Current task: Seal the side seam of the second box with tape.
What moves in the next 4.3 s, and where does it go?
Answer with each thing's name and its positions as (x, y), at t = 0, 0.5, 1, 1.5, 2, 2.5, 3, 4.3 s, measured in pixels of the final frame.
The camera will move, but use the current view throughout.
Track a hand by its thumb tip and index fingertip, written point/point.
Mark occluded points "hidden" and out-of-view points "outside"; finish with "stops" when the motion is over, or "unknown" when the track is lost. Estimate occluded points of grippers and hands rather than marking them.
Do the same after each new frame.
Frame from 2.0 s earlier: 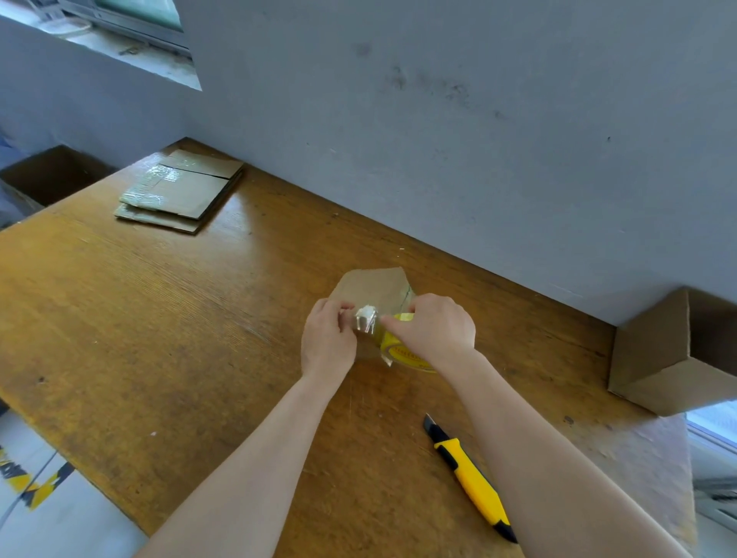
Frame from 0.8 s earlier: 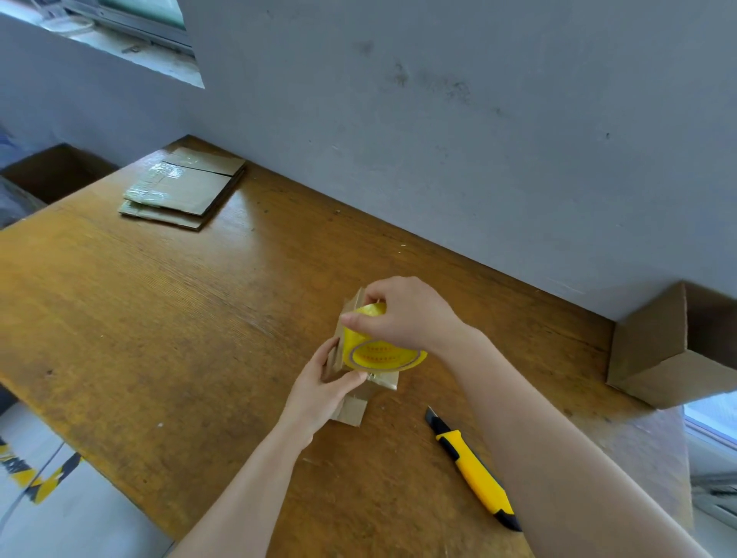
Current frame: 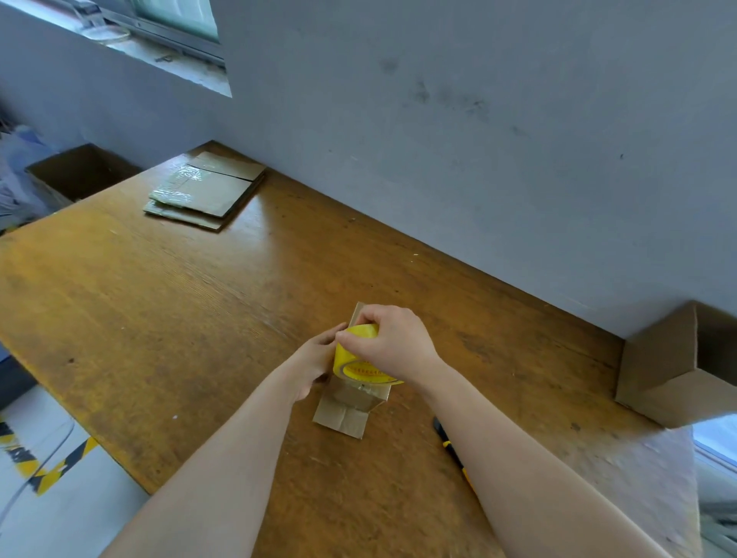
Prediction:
small cardboard box: (355, 374) (353, 375) (359, 360) (362, 359) (362, 357) (374, 346) (378, 339) (383, 337)
yellow tape roll: (366, 356) (354, 353) (423, 377) (432, 388) (415, 388) (405, 401) (397, 406) (396, 415)
left hand: (353, 340)/(350, 327) (343, 359)/(350, 347) (338, 329)/(337, 323) (339, 331)/(335, 322) (358, 341)/(344, 326) (356, 336)/(334, 311) (363, 327)/(354, 302) (379, 371)/(358, 298)
right hand: (337, 330)/(356, 337) (318, 320)/(356, 340) (381, 341)/(414, 360) (400, 354)/(423, 370) (395, 359)/(413, 376) (398, 379)/(404, 390) (379, 372)/(390, 385) (370, 398)/(380, 395)

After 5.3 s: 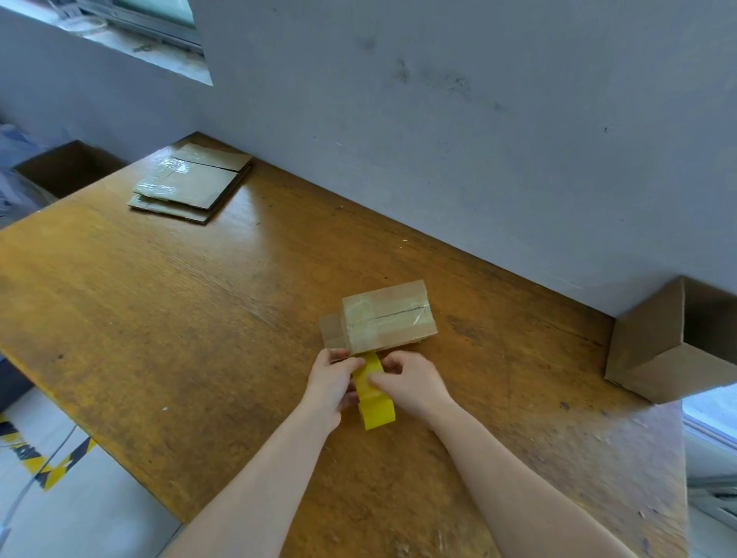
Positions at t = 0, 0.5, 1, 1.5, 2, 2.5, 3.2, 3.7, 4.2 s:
small cardboard box: (383, 319) (390, 318) (406, 363) (404, 365) (408, 359) (420, 354) stops
yellow tape roll: (372, 391) (351, 382) (353, 408) (357, 424) (357, 419) (357, 416) (358, 415) (362, 414) (364, 410)
yellow and black utility knife: (460, 460) (460, 460) (460, 460) (460, 460) (460, 460) (460, 460) (520, 418) (417, 373) (420, 374)
left hand: (362, 361)/(355, 357) (359, 350)/(359, 342) (370, 373)/(367, 369) (371, 384)/(367, 376) (370, 363)/(365, 358) (371, 361)/(372, 361) (371, 362)/(366, 363) (373, 359)/(374, 364) (375, 361)/(369, 321)
right hand: (369, 372)/(377, 369) (373, 342)/(383, 275) (374, 351)/(400, 307) (378, 352)/(398, 307) (373, 351)/(401, 312) (408, 365)/(424, 388) (512, 417)/(521, 413) (394, 356)/(393, 321) (397, 346)/(398, 325)

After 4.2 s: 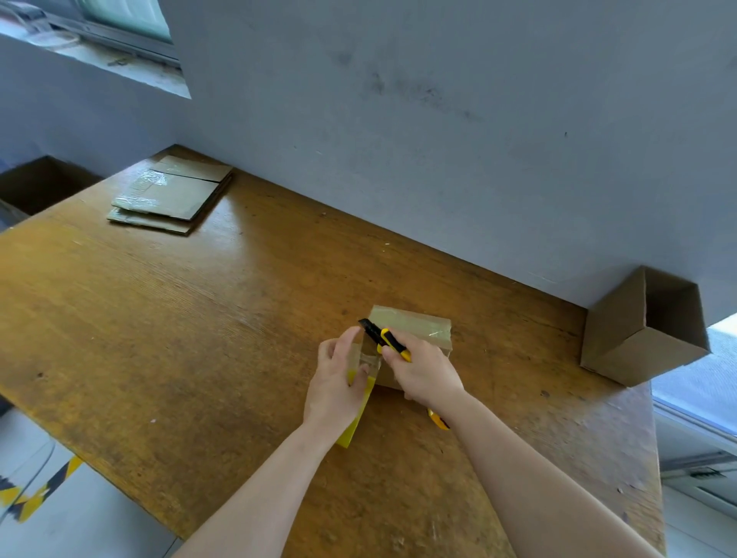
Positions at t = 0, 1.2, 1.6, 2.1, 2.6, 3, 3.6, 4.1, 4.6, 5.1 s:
small cardboard box: (408, 343) (408, 343) (408, 343) (408, 344) (406, 345) (405, 354) (381, 375) (376, 388) (378, 396) (382, 389)
yellow tape roll: (355, 408) (358, 408) (356, 410) (357, 410) (351, 415) (352, 417) (327, 417) (319, 442) (306, 432) (306, 405)
yellow and black utility knife: (407, 368) (431, 366) (439, 439) (435, 459) stops
left hand: (364, 360)/(355, 322) (370, 360)/(360, 313) (371, 363)/(357, 314) (372, 362)/(360, 315) (362, 369)/(331, 327) (362, 370)/(333, 331) (333, 363)/(316, 332) (335, 384)/(306, 350) (319, 377)/(299, 345) (280, 341)/(298, 313)
right hand: (384, 344)/(384, 324) (391, 350)/(409, 364) (406, 432)/(423, 423) (372, 342)/(386, 313) (365, 334)/(387, 319) (365, 317)/(380, 320) (379, 369)/(390, 323) (339, 367)/(379, 332) (370, 394)/(374, 334) (354, 360)/(391, 320)

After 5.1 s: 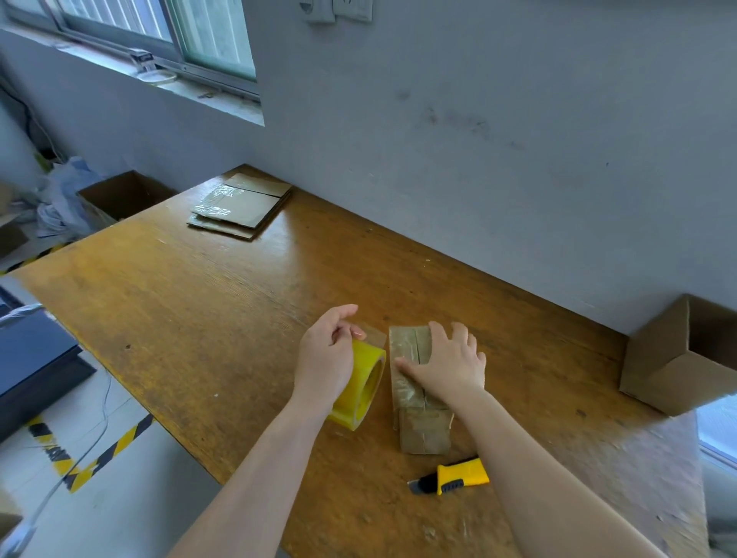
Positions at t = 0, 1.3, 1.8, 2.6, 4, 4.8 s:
small cardboard box: (421, 385) (436, 393) (436, 393) (436, 393) (419, 383) (413, 383)
yellow tape roll: (357, 385) (450, 346) (493, 372) (477, 391) (452, 387) (481, 410)
left hand: (339, 327)/(355, 305) (399, 308)/(405, 325) (402, 357)/(406, 364) (396, 395)/(401, 403) (390, 366)/(381, 357) (380, 371)/(376, 358)
right hand: (398, 354)/(433, 323) (418, 328)/(445, 339) (449, 330)/(486, 348) (439, 362)/(471, 372) (420, 353)/(457, 372) (443, 376)/(473, 388)

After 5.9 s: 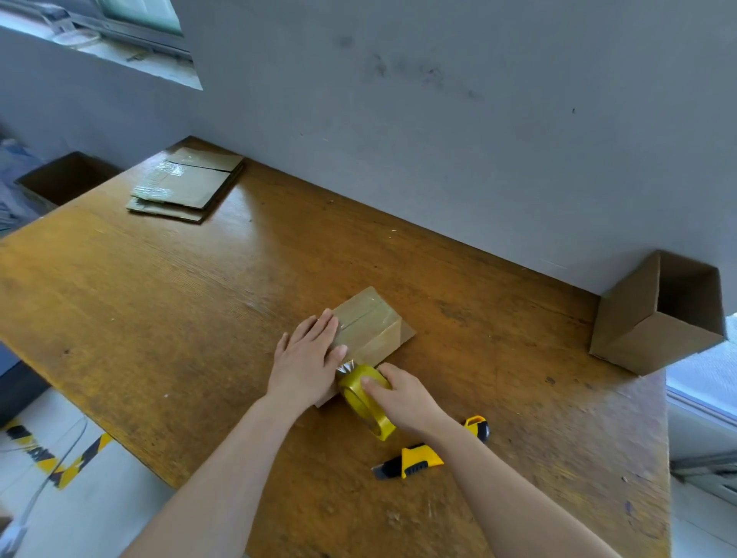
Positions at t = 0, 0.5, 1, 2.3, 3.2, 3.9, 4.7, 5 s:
small cardboard box: (365, 334) (360, 335) (362, 331) (358, 316) (359, 309) stops
yellow tape roll: (366, 402) (362, 409) (363, 412) (357, 394) (354, 382) stops
yellow and black utility knife: (435, 452) (435, 452) (435, 452) (435, 452) (441, 389) (393, 337) (395, 327) (421, 328)
left hand: (341, 340)/(334, 310) (344, 348)/(335, 311) (348, 357)/(336, 305) (350, 365)/(347, 336) (352, 364)/(346, 320) stops
right hand: (361, 372)/(371, 389) (342, 366)/(347, 385) (326, 392)/(337, 394) (341, 394)/(349, 376) (426, 398)/(419, 387) (359, 326)/(389, 337) (346, 325)/(383, 331) (382, 329)/(404, 331)

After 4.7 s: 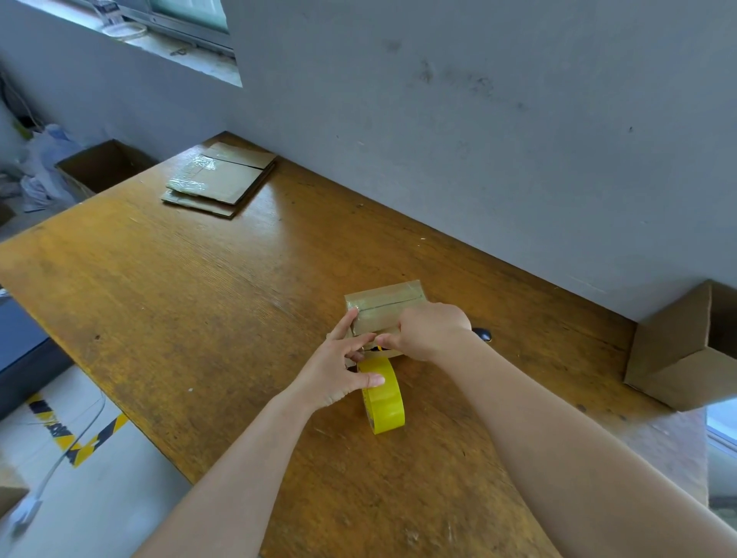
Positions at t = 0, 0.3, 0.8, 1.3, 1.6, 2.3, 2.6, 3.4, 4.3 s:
yellow tape roll: (381, 395) (380, 396) (381, 395) (382, 396) (381, 404) (399, 403) (406, 406) (415, 408) (416, 409)
yellow and black utility knife: (428, 342) (455, 345) (451, 409) (455, 427) (458, 439) hidden hidden hidden hidden
left hand: (382, 378)/(371, 331) (380, 379)/(374, 331) (381, 380)/(376, 331) (384, 376)/(376, 328) (384, 384)/(375, 321) (382, 326)/(376, 299) (372, 343)/(371, 308) (387, 344)/(377, 286) (392, 340)/(381, 287)
right hand: (376, 334)/(413, 344) (412, 341)/(434, 346) (410, 389)/(429, 386) (369, 362)/(375, 355) (375, 364)/(378, 361) (392, 362)/(394, 361) (398, 366)/(401, 363) (406, 364)/(411, 365) (390, 372)/(423, 350)

